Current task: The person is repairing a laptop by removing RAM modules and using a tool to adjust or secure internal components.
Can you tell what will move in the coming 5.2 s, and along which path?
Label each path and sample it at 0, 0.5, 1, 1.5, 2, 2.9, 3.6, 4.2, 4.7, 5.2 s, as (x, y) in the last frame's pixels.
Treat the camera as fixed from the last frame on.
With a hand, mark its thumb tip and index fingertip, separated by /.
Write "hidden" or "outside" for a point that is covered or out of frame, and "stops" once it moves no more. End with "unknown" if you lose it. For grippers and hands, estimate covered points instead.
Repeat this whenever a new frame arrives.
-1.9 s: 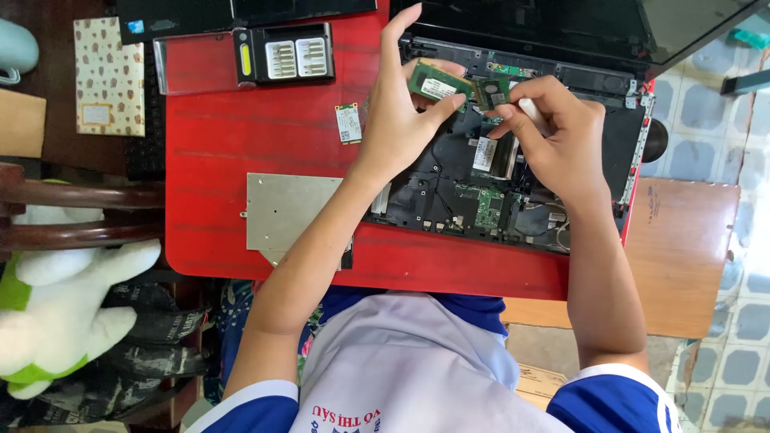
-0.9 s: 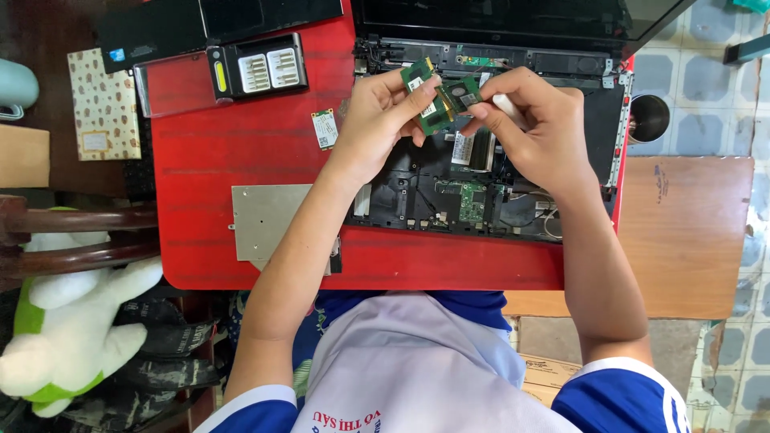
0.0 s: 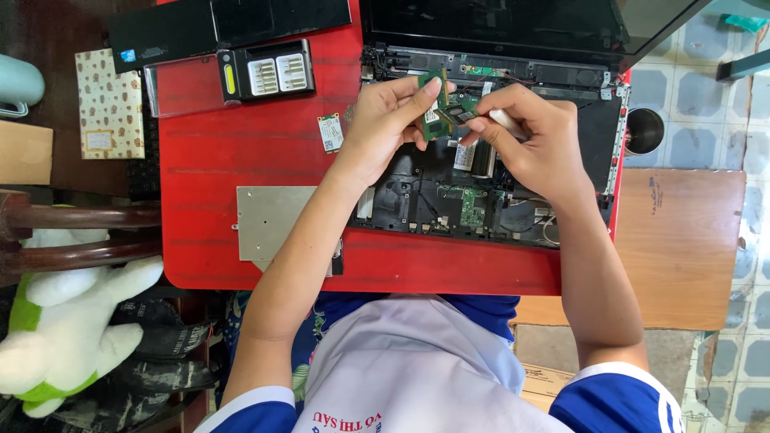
green RAM module with white label: (433, 107) (443, 122) (444, 129) (441, 131) (446, 136) (445, 136) (448, 132) (447, 128) (452, 130) (457, 133)
green RAM module with orange sticker: (458, 109) (464, 101) (469, 101) (471, 102) (464, 107) (478, 79) (469, 92) (472, 95) (485, 92) (492, 120)
white-handled screwdriver: (505, 121) (513, 115) (513, 114) (508, 115) (510, 116) (519, 105) (512, 112) (511, 115) (517, 118) (531, 128)
left hand: (437, 88)/(454, 90) (449, 108)/(466, 106) (452, 114)/(458, 127) (454, 116)/(460, 128) (456, 123)/(466, 125) (456, 115)/(455, 146) (453, 110)/(454, 138) (450, 105)/(451, 136) (453, 107)/(466, 129) (460, 117)/(450, 145)
right hand: (470, 119)/(480, 121) (475, 111)/(488, 112) (480, 108)/(489, 108) (473, 112)/(488, 109) (475, 114)/(488, 112) (486, 97)/(500, 96) (478, 107)/(493, 107) (474, 109)/(492, 112) (483, 103)/(502, 110) (517, 107)/(504, 118)

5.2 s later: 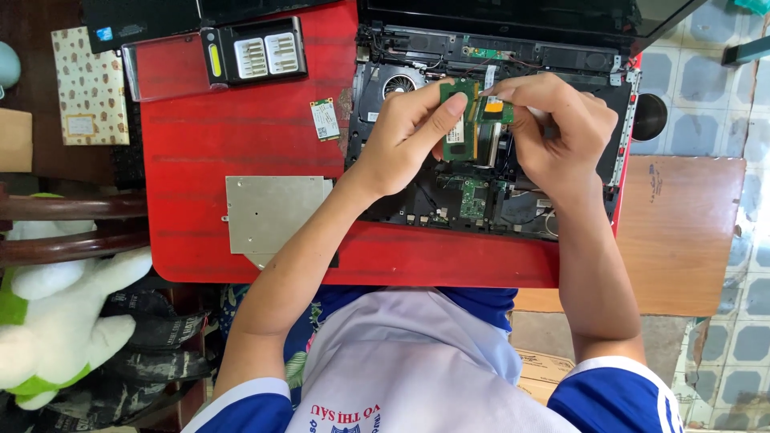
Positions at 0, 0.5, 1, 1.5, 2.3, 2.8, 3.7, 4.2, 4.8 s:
green RAM module with white label: (458, 123) (450, 122) (448, 115) (451, 120) (468, 140) (473, 137) (441, 89) (443, 81) (447, 86)
green RAM module with orange sticker: (496, 108) (482, 100) (486, 99) (470, 103) (471, 95) (471, 92) (435, 34) (481, 53) (483, 66)
white-handled screwdriver: (538, 117) (531, 112) (524, 107) (521, 110) (518, 111) (521, 109) (519, 107) (510, 102) hidden
left hand: (462, 105)/(451, 135) (443, 95)/(464, 107) (449, 93)/(460, 118) (455, 98)/(467, 124) (467, 111)/(483, 149) (468, 110)/(488, 138) (426, 74)/(443, 97) (432, 73)/(458, 62) (441, 81)/(459, 76)
right hand: (523, 94)/(509, 106) (488, 94)/(495, 109) (483, 95)/(488, 102) (477, 97)/(484, 100) (481, 101)/(489, 106) (480, 97)/(490, 104) (479, 108)/(489, 99) (477, 95)/(478, 93) (519, 79)/(489, 96)

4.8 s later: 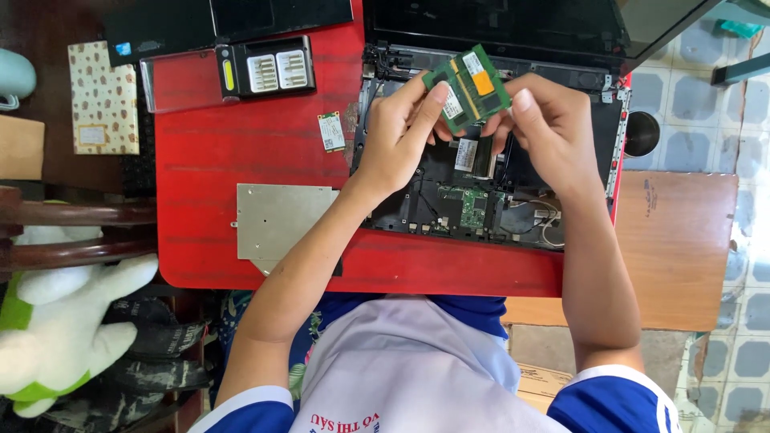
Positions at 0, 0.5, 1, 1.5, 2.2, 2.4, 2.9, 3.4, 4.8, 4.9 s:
green RAM module with white label: (449, 99) (449, 94) (452, 76) (445, 69) (436, 68) (438, 72) (446, 77) (450, 79) (458, 85) (459, 83)
green RAM module with orange sticker: (482, 81) (482, 86) (484, 80) (479, 80) (469, 80) (473, 84) (479, 89) (481, 92) (486, 100) (488, 98)
left hand: (444, 94)/(460, 90) (447, 93)/(457, 103) (475, 125)/(469, 86) (469, 121)/(443, 53) (461, 121)/(440, 67) (464, 125)/(441, 69) (469, 129)/(447, 74) (469, 132)/(448, 79) (473, 138)/(460, 90) (474, 137)/(461, 91)
right hand: (516, 93)/(488, 109) (501, 104)/(492, 112) (487, 112)/(485, 115) (489, 109)/(488, 116) (478, 109)/(476, 118) (484, 107)/(482, 113) (494, 102)/(491, 112) stops

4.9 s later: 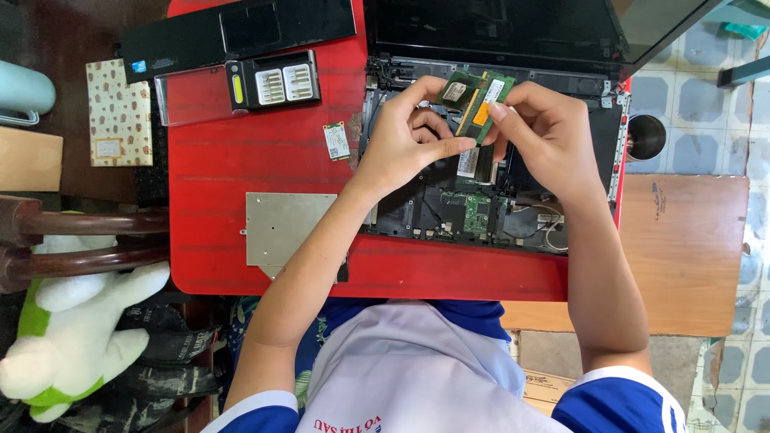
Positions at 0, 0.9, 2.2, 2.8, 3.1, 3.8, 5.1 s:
green RAM module with white label: (458, 91) (462, 102) (428, 83) (433, 101) (444, 121) (467, 115) (425, 135)
green RAM module with orange sticker: (486, 106) (492, 113) (475, 125) (432, 202) (432, 202) (432, 202) (437, 190)
white-handled screwdriver: hidden hidden hidden (486, 130) (479, 134) (503, 131) (462, 175)
left hand: (474, 143)/(460, 100) (460, 111)/(465, 110) (417, 78)/(411, 96) (428, 90)/(419, 103) (447, 111)/(430, 97) (456, 129)/(452, 141) (428, 96)/(427, 107)
right hand: (492, 108)/(486, 116) (501, 105)/(494, 123) (478, 118)/(480, 137) (463, 128)/(467, 129) (454, 134)/(462, 134) (487, 119)/(480, 120) (437, 193)/(449, 183)

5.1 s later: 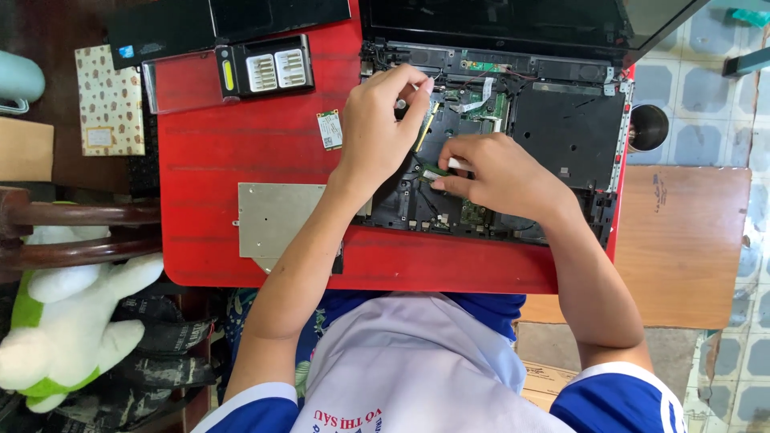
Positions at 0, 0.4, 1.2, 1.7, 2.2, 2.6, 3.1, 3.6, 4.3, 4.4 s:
green RAM module with white label: (422, 124) hidden hidden hidden hidden (414, 143) (416, 134) (417, 124) (419, 112) (419, 112)
green RAM module with orange sticker: (436, 180) (440, 174) (470, 105) (448, 115) (445, 116) (443, 117) (440, 119) (467, 106) (468, 141) (470, 140)
white-handled screwdriver: (461, 165) (466, 153) (486, 131) (487, 135) (482, 130) (445, 157) (474, 134) (499, 118) (560, 71) (556, 73)
left hand: (426, 83)/(425, 94) (438, 93)/(440, 98) (472, 110)/(480, 115) (453, 92)/(475, 119) (438, 88)/(449, 101) (411, 77)/(437, 80) (419, 75)/(435, 75) (461, 105)/(455, 115) (470, 141)/(459, 127) (470, 140)/(463, 126)
right hand: (435, 184)/(448, 174) (431, 186)/(461, 165) (468, 109)/(485, 137) (452, 125)/(452, 119) (450, 125)/(455, 119) (412, 172)/(430, 152) (448, 129)/(459, 140) (467, 110)/(470, 123) (541, 58)/(531, 74) (533, 61)/(529, 79)

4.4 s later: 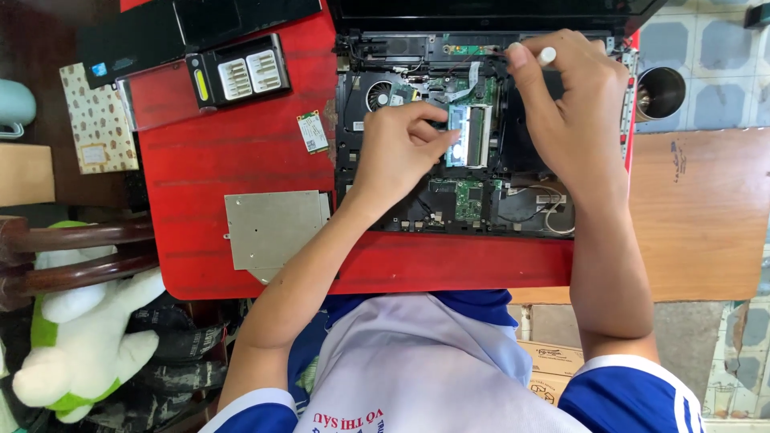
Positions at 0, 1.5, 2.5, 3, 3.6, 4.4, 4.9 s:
white-handled screwdriver: (544, 58) (515, 73) (507, 77) (492, 84) (484, 92) (497, 87) (486, 93)
left hand: (458, 134)/(450, 119) (459, 130)/(454, 119) (460, 129)/(450, 134) (468, 137)/(445, 139) (471, 143)/(448, 140) stops
right hand: (517, 47)/(515, 65) (486, 65)/(501, 92) (482, 68)/(501, 97) (470, 76)/(496, 105) (462, 87)/(476, 103) (472, 78)/(490, 103) (464, 85)/(476, 102)

